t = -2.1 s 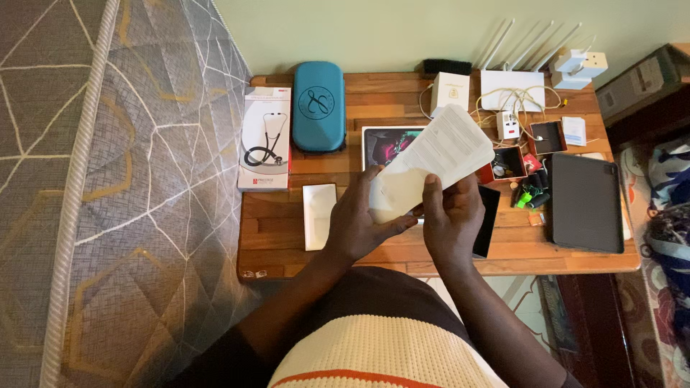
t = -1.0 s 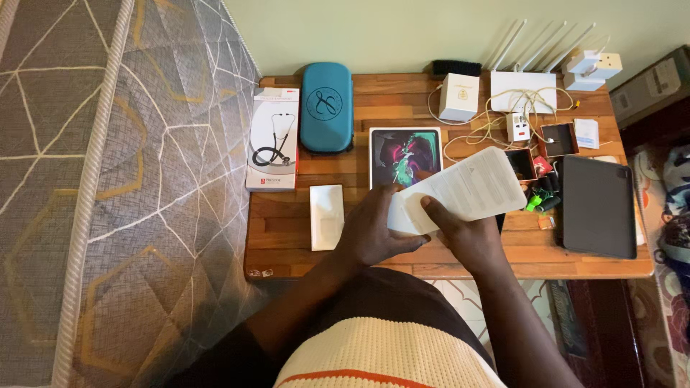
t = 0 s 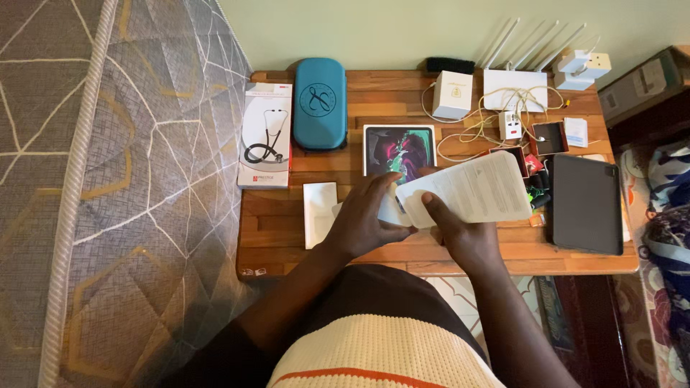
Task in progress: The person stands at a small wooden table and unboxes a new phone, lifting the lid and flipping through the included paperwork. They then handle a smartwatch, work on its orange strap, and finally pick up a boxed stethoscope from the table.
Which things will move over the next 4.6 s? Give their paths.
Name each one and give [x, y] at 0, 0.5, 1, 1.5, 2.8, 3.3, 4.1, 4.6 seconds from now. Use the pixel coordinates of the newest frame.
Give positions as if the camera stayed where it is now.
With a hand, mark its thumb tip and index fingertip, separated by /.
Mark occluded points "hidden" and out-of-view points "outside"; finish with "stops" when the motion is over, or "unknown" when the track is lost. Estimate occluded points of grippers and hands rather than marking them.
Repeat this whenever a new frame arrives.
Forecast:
white printed phone wrapper: [455, 193] [455, 186] [448, 187] [435, 186] [386, 202] [381, 209] [320, 215] [321, 215]
left hand: [411, 234]/[398, 174] [414, 236]/[401, 174] [415, 238]/[401, 175] [412, 232]/[398, 173] [407, 225]/[384, 171] [402, 232]/[383, 180] [308, 219]/[309, 210] [313, 224]/[304, 206]
right hand: [429, 195]/[431, 185] [431, 190]/[432, 169] [424, 193]/[427, 176] [399, 206]/[407, 184] [399, 221]/[413, 181] [394, 224]/[394, 205] [436, 232]/[440, 218] [462, 243]/[468, 232]

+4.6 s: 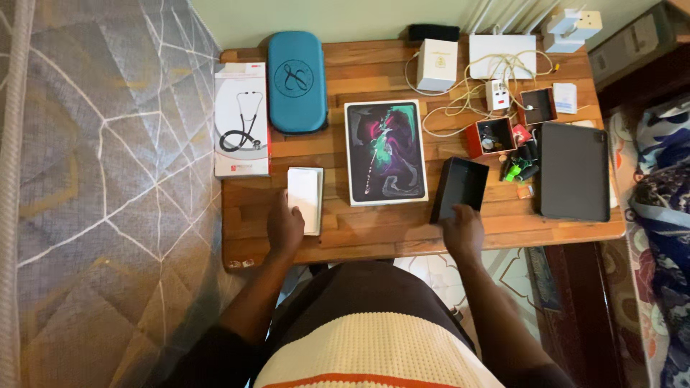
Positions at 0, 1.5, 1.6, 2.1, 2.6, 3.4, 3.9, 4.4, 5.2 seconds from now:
white printed phone wrapper: [304, 199] [299, 209] [299, 209] [299, 209] [299, 209] [310, 194] [312, 191] [305, 193] [317, 184]
phone box base with white interior: [305, 202] [296, 214] [296, 214] [296, 214] [296, 214] [314, 199] [314, 199] [308, 201] [316, 201]
small white and blue packets: [565, 97] [565, 97] [560, 101] [542, 112] [573, 115] [333, 218] [331, 202] [337, 191] [323, 202]
left hand: [297, 208]/[287, 190] [355, 192]/[362, 184] [385, 201]/[391, 195] [396, 194]/[400, 186] [346, 192]/[346, 180] [304, 196]/[294, 183] [304, 189]/[302, 172] [289, 180]/[291, 166] [305, 208]/[301, 188]
right hand: [449, 218]/[455, 206] [547, 109]/[577, 108] [543, 103]/[573, 103] [520, 114]/[545, 113] [553, 117]/[579, 104] [322, 218]/[326, 193] [320, 191]/[322, 183] [332, 181]/[343, 172] [319, 197]/[332, 185]

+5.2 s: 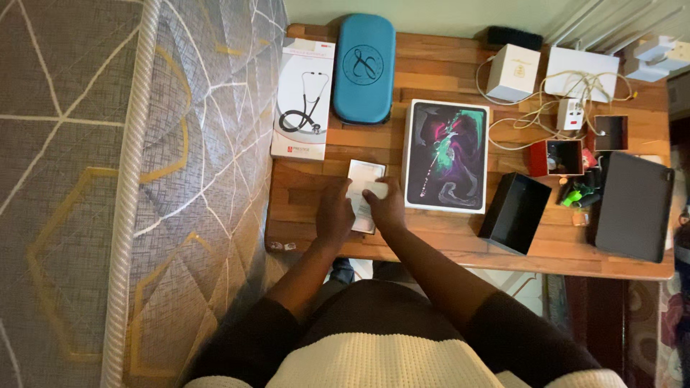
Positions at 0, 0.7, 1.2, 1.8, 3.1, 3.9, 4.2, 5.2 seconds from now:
black phone box lid: [515, 212] [518, 212] [478, 168] [361, 196] [364, 185] [372, 165] stops
white watch box lid with gold logo: [514, 72] [514, 72] [514, 72] [514, 72] [514, 72] [506, 68] [513, 73] [547, 223]
left hand: [349, 201]/[349, 179] [338, 211]/[340, 181] [344, 203]/[334, 184] [347, 190]/[342, 176] [349, 184]/[334, 179] [308, 222]/[308, 220] [344, 208]/[344, 205] [411, 225]/[416, 224]
right hand: [365, 192]/[379, 181] [474, 229]/[513, 215] [470, 217]/[474, 206] [380, 209]/[369, 217] [370, 205]/[378, 198] [465, 85]/[519, 61] [478, 101]/[535, 62] [516, 224]/[571, 218]

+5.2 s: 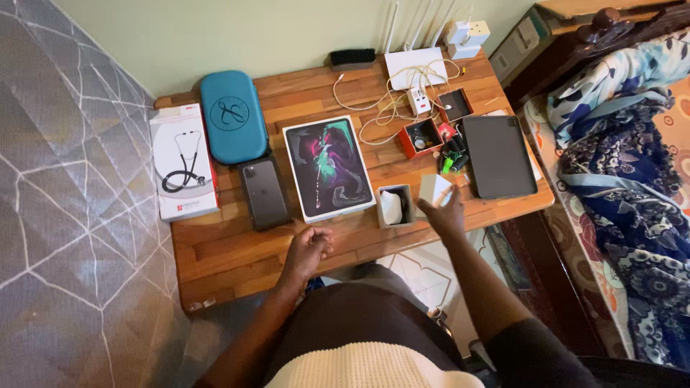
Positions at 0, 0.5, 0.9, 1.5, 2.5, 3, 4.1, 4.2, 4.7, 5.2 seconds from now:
white watch box lid with gold logo: [436, 191] [451, 186] [467, 184] stops
small white watch pillow: [390, 206] [390, 206] [390, 206] [401, 195] [424, 166] [432, 166] stops
black wristwatch: hidden hidden hidden hidden hidden [371, 209] [385, 181] [387, 179] [402, 194] [405, 192]
left hand: [325, 235]/[331, 233] [354, 227]/[356, 219] [368, 226]/[365, 211] [364, 229]/[361, 216] [383, 209]/[383, 202] [389, 210]/[384, 209] [377, 193]/[379, 185] [378, 199]/[380, 187] [387, 209]/[382, 198] [401, 208]/[399, 198]
right hand: [415, 201]/[457, 180] [415, 198]/[430, 179] [376, 220]/[382, 197] [397, 204]/[399, 187] [398, 177]/[413, 160] [419, 218]/[417, 192] [389, 203]/[395, 179] [393, 196]/[395, 174] [408, 189]/[394, 180] [406, 181]/[393, 168]

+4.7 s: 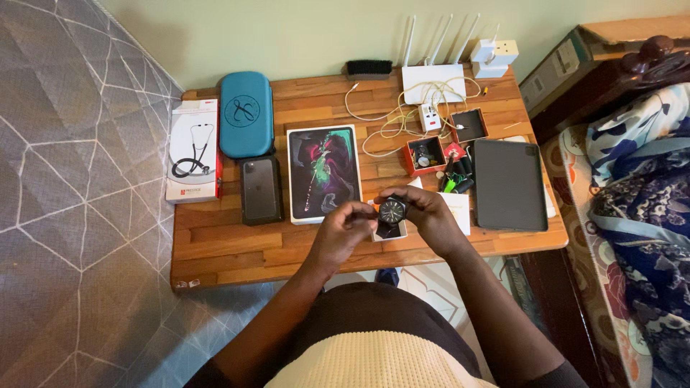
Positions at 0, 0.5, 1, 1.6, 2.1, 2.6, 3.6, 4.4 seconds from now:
black wristwatch: [391, 211] [391, 210] [368, 203] [367, 202] [367, 204] [363, 205] [353, 215] [361, 230]
left hand: [373, 224]/[372, 213] [384, 226]/[387, 215] [370, 221]/[371, 203] [368, 220]/[365, 190] [368, 221]/[364, 192] [361, 217]/[360, 195] [346, 229]/[353, 205] [353, 233]/[347, 217]
right hand: [398, 208]/[385, 197] [393, 199]/[382, 184] [392, 194]/[386, 191] [385, 206]/[381, 202] [384, 207]/[381, 204] [384, 206]/[382, 197] [409, 228]/[408, 218] [370, 236]/[366, 229]

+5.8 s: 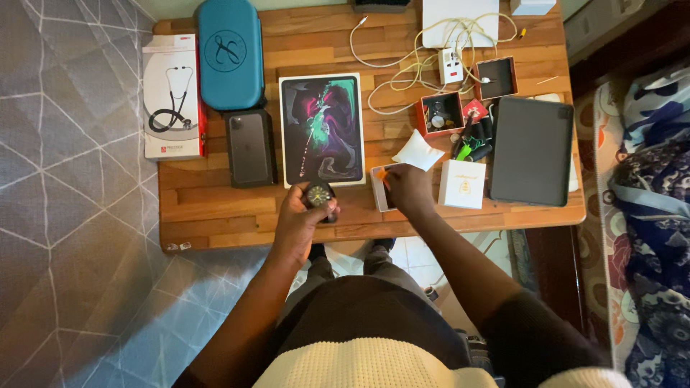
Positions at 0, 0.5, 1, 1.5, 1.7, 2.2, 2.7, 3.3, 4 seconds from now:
black wristwatch: [318, 196] [358, 169] [371, 172] [371, 162] [373, 178] [380, 156] [395, 160] [401, 159] [404, 151]
orange cleaning cloth: [383, 176] [411, 179] [425, 174] [373, 168] [374, 159] [377, 168] [418, 168] [450, 166] [387, 175]
left hand: [332, 203]/[321, 188] [364, 183]/[360, 160] [360, 194]/[373, 159] [360, 189]/[366, 154] [365, 190]/[376, 153] [364, 188]/[375, 152] [378, 187]/[394, 142] [381, 193]/[395, 139] [384, 204]/[386, 143]
right hand: [392, 175]/[390, 172] [437, 180]/[432, 181] [435, 177]/[430, 172] [374, 208]/[375, 179] [372, 209]/[380, 173] [371, 208]/[375, 180] [440, 175]/[455, 159] [465, 167]/[479, 156] [414, 193]/[404, 169]

